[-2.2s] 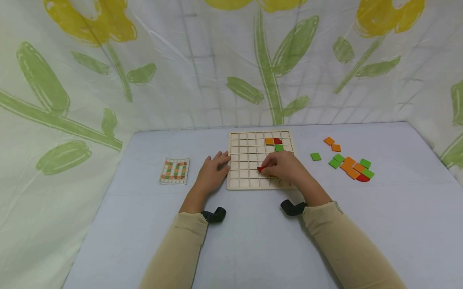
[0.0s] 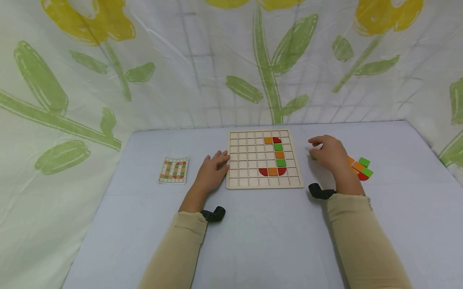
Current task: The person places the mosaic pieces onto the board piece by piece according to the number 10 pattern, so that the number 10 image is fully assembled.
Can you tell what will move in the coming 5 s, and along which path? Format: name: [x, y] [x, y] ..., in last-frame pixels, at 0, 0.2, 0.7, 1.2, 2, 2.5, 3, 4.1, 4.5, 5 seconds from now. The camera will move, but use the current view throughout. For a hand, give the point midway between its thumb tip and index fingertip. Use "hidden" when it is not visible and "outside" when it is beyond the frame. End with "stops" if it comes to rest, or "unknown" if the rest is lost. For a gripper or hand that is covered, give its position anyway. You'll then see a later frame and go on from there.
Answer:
green square tile: [313, 157] [313, 157] [313, 155] [301, 156] [262, 155] [262, 163] stops
orange square tile: [328, 139] [328, 139] [328, 139] [328, 139] [328, 139] [328, 139] [328, 139] [321, 144] [318, 145] [310, 146]
right hand: [307, 147] [316, 149] [313, 156] [302, 157] [261, 155] [259, 162] [258, 163] [312, 139] [310, 144] [305, 146]

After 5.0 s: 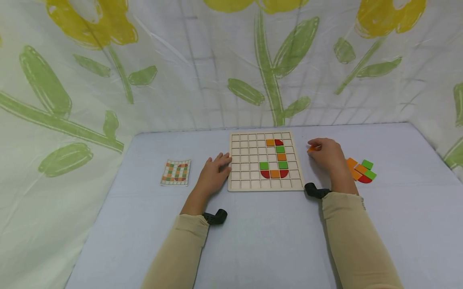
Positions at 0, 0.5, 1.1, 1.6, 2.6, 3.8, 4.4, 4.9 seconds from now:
orange square tile: [312, 149] [312, 150] [273, 151] [263, 158] stops
green square tile: [340, 159] [340, 159] [340, 159] [340, 159] [340, 159] hidden [313, 149] [306, 151]
right hand: [307, 148] [309, 152] [270, 152] [258, 159] [262, 157] [308, 143] [310, 149] [304, 151]

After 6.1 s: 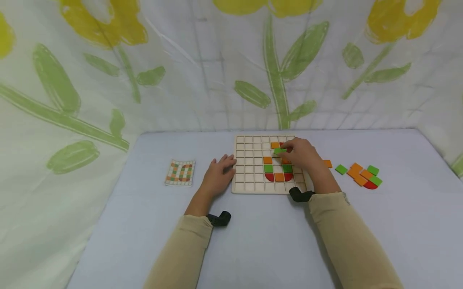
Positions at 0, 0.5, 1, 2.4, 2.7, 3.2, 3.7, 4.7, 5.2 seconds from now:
green square tile: [279, 151] [267, 153] stops
red quarter-circle tile: [370, 185] [370, 185] [370, 185] [370, 185] [363, 184] [344, 173] [337, 168] [267, 142] [264, 146]
green square tile: [341, 169] [341, 169] [341, 169] [341, 169] [338, 167] [330, 162] stops
orange square tile: [357, 168] [357, 168] [357, 168] [357, 168] [352, 164] [341, 152] stops
orange square tile: [352, 173] [352, 173] [352, 173] [352, 173] [348, 171] [338, 160] stops
orange square tile: [366, 174] [366, 174] [366, 174] [366, 174] [359, 169] [345, 158] stops
orange square tile: [360, 180] [360, 180] [360, 180] [360, 180] [356, 178] [338, 169] stops
green square tile: [376, 181] [376, 181] [376, 181] hidden [367, 176] hidden hidden [348, 167] [348, 167]
right hand: [277, 151] [265, 152] [262, 151] [370, 177] [360, 180] [339, 174] [332, 172] [265, 140] [261, 145]

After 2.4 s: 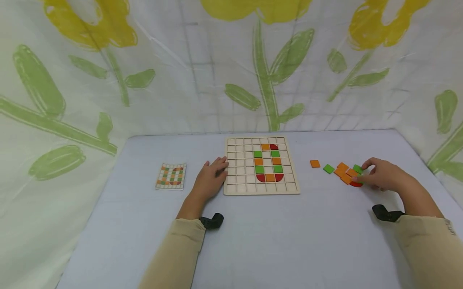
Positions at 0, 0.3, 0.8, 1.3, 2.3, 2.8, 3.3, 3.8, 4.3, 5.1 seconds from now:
orange square tile: [315, 164] [315, 164] [315, 164] [315, 164] [315, 164] [315, 164] [315, 164] [315, 164] [315, 164] [305, 160]
red quarter-circle tile: [356, 184] [349, 182] [331, 172] [325, 167] [258, 144] [255, 147] stops
green square tile: [328, 169] [325, 167] [318, 162] stops
orange square tile: [343, 167] [338, 163] [328, 152] stops
orange square tile: [339, 173] [335, 170] [326, 160] stops
orange square tile: [351, 173] [345, 168] [331, 158] stops
orange square tile: [346, 178] [342, 176] [326, 168] stops
green square tile: hidden [352, 175] hidden hidden [334, 166] stops
right hand: [355, 175] [346, 179] [326, 173] [320, 172] [255, 142] [251, 147] [254, 147] [286, 142] [304, 161] [304, 162]

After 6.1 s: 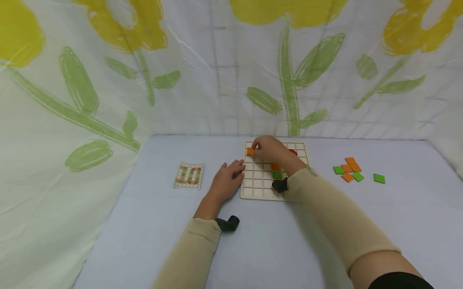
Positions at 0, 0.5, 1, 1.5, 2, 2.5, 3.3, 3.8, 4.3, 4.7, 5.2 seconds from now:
green square tile: [339, 170] [339, 170] [339, 170] [339, 170] [339, 170] [339, 170] [334, 168] [333, 168] [304, 153] [269, 149] [257, 150]
right hand: [248, 152] [247, 152] [246, 151] [249, 147] [294, 146] [336, 164] [330, 170] [330, 171] [302, 156] [267, 151] [255, 151]

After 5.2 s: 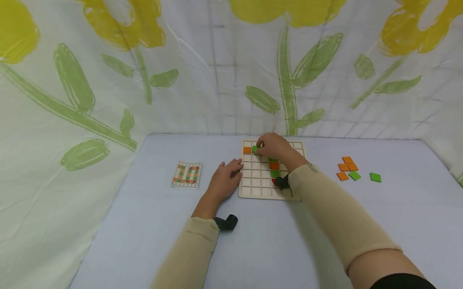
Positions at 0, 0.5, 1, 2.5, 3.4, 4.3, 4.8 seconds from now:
orange square tile: [347, 160] [347, 160] [347, 160] [343, 159] [335, 161] [328, 160] [282, 152]
right hand: [253, 150] [252, 151] [252, 151] [341, 160] [333, 156] [325, 161] [279, 154]

